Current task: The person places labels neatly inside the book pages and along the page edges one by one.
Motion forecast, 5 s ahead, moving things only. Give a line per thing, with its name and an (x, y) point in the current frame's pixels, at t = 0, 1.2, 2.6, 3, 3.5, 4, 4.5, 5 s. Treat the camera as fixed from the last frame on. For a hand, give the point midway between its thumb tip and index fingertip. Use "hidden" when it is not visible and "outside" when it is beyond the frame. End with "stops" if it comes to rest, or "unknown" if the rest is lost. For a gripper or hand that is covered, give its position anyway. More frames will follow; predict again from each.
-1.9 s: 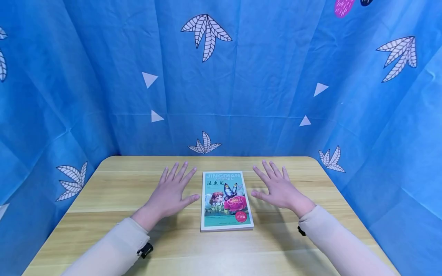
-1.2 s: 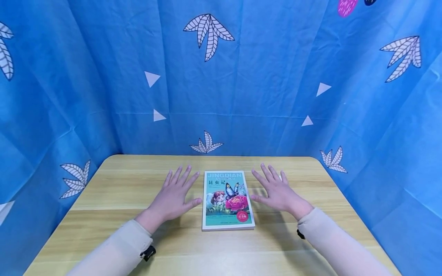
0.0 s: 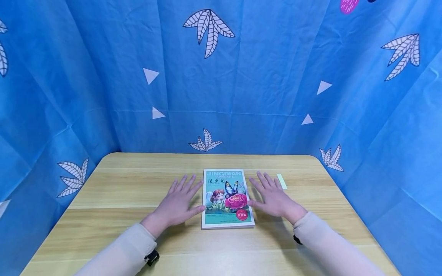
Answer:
left hand: (200, 194) (205, 197) (206, 201) stops

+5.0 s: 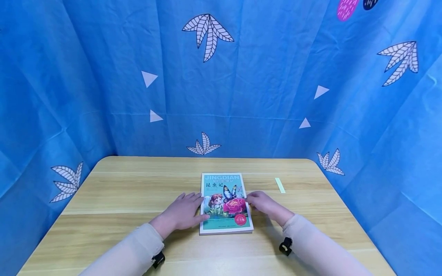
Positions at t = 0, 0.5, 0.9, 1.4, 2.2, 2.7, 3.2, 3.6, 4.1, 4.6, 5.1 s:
left hand: (204, 208) (204, 208) (204, 208) (204, 206) (206, 203) (209, 201) (210, 196) (211, 191) (210, 182) (211, 181) (213, 184)
right hand: (244, 200) (245, 195) (245, 194) (243, 190) (238, 182) (232, 180) (227, 179) (224, 177) (221, 177) stops

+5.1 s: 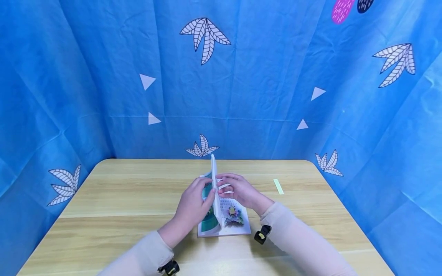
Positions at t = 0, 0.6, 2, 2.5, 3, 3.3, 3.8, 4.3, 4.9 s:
teal illustrated paperback book: (220, 202) (220, 202) (220, 201) (219, 202) (216, 202) (213, 202) (212, 202) stops
left hand: (211, 185) (209, 189) (207, 193) (202, 193) (195, 193) (188, 193) (184, 194) (180, 195) (177, 194)
right hand: (216, 179) (214, 181) (211, 185) (208, 184) (203, 190) (199, 194) (203, 195) (220, 194) (225, 203)

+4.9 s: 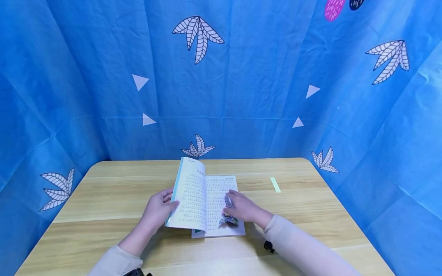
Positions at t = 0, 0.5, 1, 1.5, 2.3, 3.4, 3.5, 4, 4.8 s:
left hand: (173, 196) (171, 196) (170, 197) (165, 199) (159, 202) (164, 200) (167, 200) (176, 200) (181, 203)

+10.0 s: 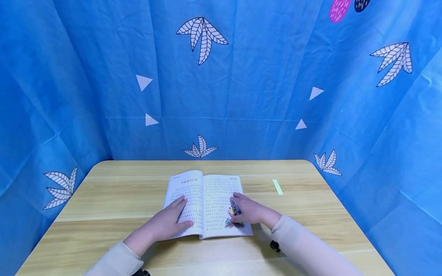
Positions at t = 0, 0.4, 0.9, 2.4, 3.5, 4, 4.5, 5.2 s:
right hand: (227, 209) (229, 209) (233, 209) (256, 195) (272, 186) (277, 188) stops

